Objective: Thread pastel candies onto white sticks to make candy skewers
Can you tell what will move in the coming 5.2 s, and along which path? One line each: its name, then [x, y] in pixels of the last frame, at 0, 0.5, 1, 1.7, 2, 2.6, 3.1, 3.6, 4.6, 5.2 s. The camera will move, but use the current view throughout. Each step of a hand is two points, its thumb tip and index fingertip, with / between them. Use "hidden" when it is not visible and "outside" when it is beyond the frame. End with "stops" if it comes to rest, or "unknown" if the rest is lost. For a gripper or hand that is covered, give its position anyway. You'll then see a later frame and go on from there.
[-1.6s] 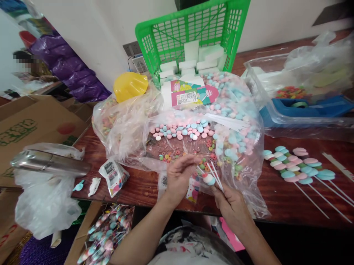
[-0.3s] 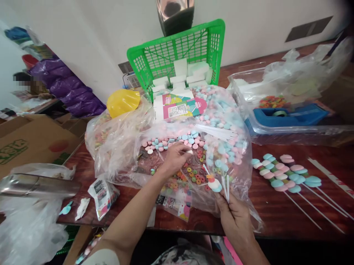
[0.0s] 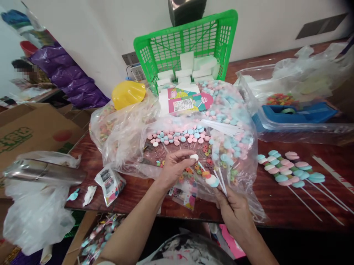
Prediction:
blue and white candy skewer: [212, 180] [225, 173] [207, 186] [213, 181] [220, 185] [212, 197] [212, 195] [208, 193] [209, 194] [221, 178]
bunch of white sticks: [221, 180] [242, 176] [213, 185] [223, 180] [229, 184] [223, 203] [222, 202] [216, 194] [222, 199] [235, 175]
white candy piece: [194, 157] [194, 190] [194, 190] [194, 190] [195, 188] [184, 182] [188, 178] [190, 176] [201, 184] [217, 169]
blue candy piece: hidden [188, 168] [191, 169] [201, 163] [205, 167] [193, 181] [194, 180] [195, 178] [205, 188] [218, 172]
left hand: [196, 161]/[195, 154] [192, 173]/[191, 163] [193, 174]/[194, 165] [194, 178]/[191, 160] [199, 189]/[203, 185] [185, 177]/[188, 173] [187, 173]/[190, 171] [189, 173]/[193, 171] [201, 185]/[208, 184] [199, 167]/[202, 157]
right hand: [216, 190]/[213, 198] [223, 185]/[226, 199] [211, 195]/[202, 187] [217, 193]/[212, 196] [226, 196]/[220, 199] [219, 208]/[216, 215] [219, 206]/[217, 216] [214, 204]/[206, 202] [215, 206]/[206, 201] [222, 187]/[222, 200]

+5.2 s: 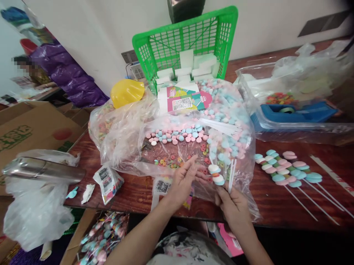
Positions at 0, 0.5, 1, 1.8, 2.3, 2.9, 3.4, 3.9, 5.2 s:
blue and white candy skewer: [217, 177] [222, 177] [216, 177] [207, 190] [208, 192] [199, 193] [219, 177] [212, 177] [201, 189]
bunch of white sticks: [232, 175] [239, 176] [227, 178] [216, 202] [219, 202] [207, 204] [234, 180] [225, 184] [215, 203]
white candy piece: [213, 169] [219, 167] [212, 168] [198, 183] [199, 185] [192, 186] [213, 169] [208, 169] [195, 181]
blue candy piece: [215, 172] [220, 171] [214, 171] [202, 186] [203, 187] [195, 188] [216, 172] [210, 172] [197, 184]
blue and white candy: hidden hidden hidden hidden hidden hidden hidden [183, 141] [189, 168]
red candy ring: hidden hidden hidden [189, 180] [189, 180] [185, 183] [212, 165] [205, 165] [193, 176]
left hand: [195, 166]/[199, 156] [203, 150]/[204, 151] [205, 155]/[202, 156] [191, 178]/[187, 174] [188, 180]/[187, 177] [186, 182]/[186, 180] [187, 143]/[186, 145] [184, 143]/[185, 141] [190, 172]/[188, 166]
right hand: [218, 186]/[218, 199] [221, 186]/[223, 201] [219, 188]/[217, 196] [216, 202]/[211, 207] [215, 204]/[210, 208] [208, 205]/[199, 198] [218, 190]/[215, 194] [220, 190]/[212, 189] [206, 208]/[196, 201]

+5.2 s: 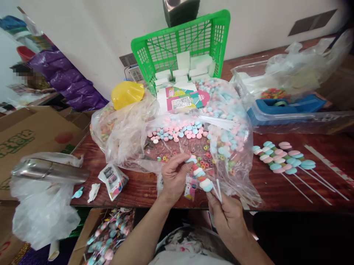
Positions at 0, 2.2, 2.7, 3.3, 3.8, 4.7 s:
blue and white candy skewer: [204, 180] [306, 164] stops
bunch of white sticks: [218, 191] [266, 158] [246, 157] [241, 164] [219, 176] [220, 181]
pink candy: hidden hidden [199, 135] [206, 140] [194, 158] [201, 160]
left hand: [193, 163]/[191, 158] [189, 137]/[192, 138] [199, 136]/[202, 139] [209, 143]/[210, 138] [199, 162]/[195, 154] [204, 169]/[202, 157]
right hand: [209, 196]/[200, 190] [259, 167]/[253, 164] [249, 168]/[246, 164] [244, 175]/[241, 168] [228, 192]/[223, 182] [217, 195]/[214, 187]

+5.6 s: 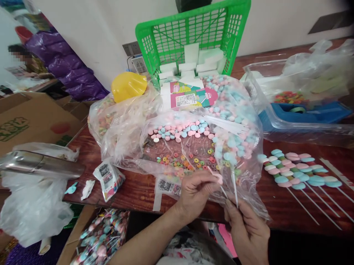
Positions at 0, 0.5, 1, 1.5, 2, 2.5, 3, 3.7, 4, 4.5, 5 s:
bunch of white sticks: [231, 191] [251, 185] [232, 187] [226, 187] [223, 193] [239, 190] [226, 191] [223, 191] [223, 193] [221, 189] [220, 188]
pink candy: [218, 179] [242, 185] [226, 188] [221, 188] [220, 194] [231, 191] [222, 192] [220, 193] [221, 194] [218, 192] [217, 191]
left hand: [223, 189]/[225, 187] [197, 154]/[199, 156] [189, 144]/[190, 148] [204, 168]/[202, 160] [203, 178]/[193, 152] [193, 152]/[194, 147] [177, 139]/[179, 140] [203, 175]/[200, 163] [204, 178]/[203, 164] [202, 173]/[199, 161] [203, 176]/[202, 168]
right hand: [226, 206]/[222, 196] [242, 195]/[239, 197] [231, 202]/[225, 196] [227, 203]/[220, 195] [224, 208]/[218, 199] [229, 204]/[226, 199] [225, 204]/[221, 199] [228, 206]/[221, 201] [230, 207]/[222, 200] [226, 204]/[218, 201] [224, 203]/[215, 198]

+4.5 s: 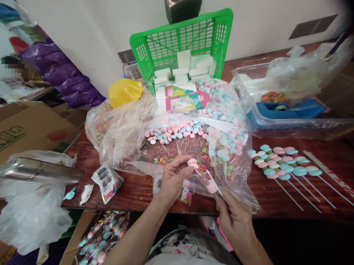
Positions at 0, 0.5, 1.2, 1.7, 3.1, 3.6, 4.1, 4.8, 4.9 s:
bunch of white sticks: [214, 184] [213, 183] [217, 184] [217, 182] [237, 182] [215, 188] [215, 192] [229, 179] [223, 179]
pink candy: [212, 186] [211, 186] [213, 186] [214, 187] [236, 185] [214, 189] [215, 192] [226, 182] [220, 182]
pink candy: [192, 163] [195, 166] [200, 172] [206, 176] [226, 173] [205, 178] [205, 183] [218, 171] [212, 171]
red candy ring: hidden hidden hidden hidden hidden [193, 166] [194, 175] [214, 165] [208, 167]
left hand: [195, 169]/[192, 158] [197, 172]/[195, 165] [208, 184]/[205, 174] [210, 182]/[211, 174] [196, 172]/[195, 169] [196, 170]/[196, 167] [195, 176]/[199, 177] [191, 160]/[194, 162] [194, 162]/[197, 163]
right hand: [219, 197]/[212, 195] [217, 196]/[209, 193] [217, 197]/[211, 194] [215, 197]/[213, 205] [242, 196]/[236, 189] [221, 197]/[214, 193] [224, 201]/[217, 201] [229, 191]/[224, 195] [226, 191]/[219, 192]

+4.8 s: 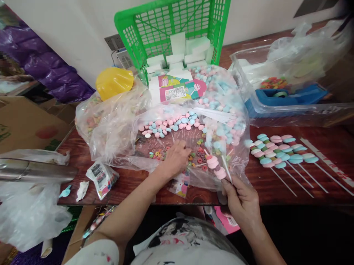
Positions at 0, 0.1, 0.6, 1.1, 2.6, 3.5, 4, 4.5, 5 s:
bunch of white sticks: [224, 169] [218, 170] [210, 178] [215, 180] [210, 176] [217, 157] [208, 164] [201, 175] [199, 202]
pink candy: [220, 173] [215, 173] [208, 178] [213, 179] [209, 176] [212, 159] [205, 166] [199, 175] [197, 201]
pink candy: [212, 162] [206, 163] [199, 169] [203, 170] [196, 170] [206, 150] [197, 158] [189, 166] [184, 188]
red candy ring: [209, 157] [203, 159] [195, 165] [199, 166] [191, 168] [203, 146] [193, 156] [184, 163] [178, 183]
yellow candy ring: hidden hidden [190, 159] [194, 160] [183, 165] [202, 144] [191, 153] [181, 161] [175, 180]
blue and pink candy: hidden hidden hidden hidden hidden hidden [163, 133] [168, 152] [164, 173]
left hand: [185, 153]/[189, 154] [188, 154]/[192, 155] [190, 162]/[189, 160] [195, 163]/[195, 161] [181, 167]/[186, 167] [159, 136]/[165, 131] [164, 136]/[165, 138] [170, 158]/[168, 148] [169, 181]/[164, 164]
right hand: [223, 181]/[219, 185] [220, 182]/[214, 183] [215, 187]/[207, 181] [221, 188]/[213, 183] [221, 185]/[215, 180] [213, 168]/[211, 164] [211, 174]/[205, 170] [207, 183]/[199, 178] [209, 212]/[195, 201]

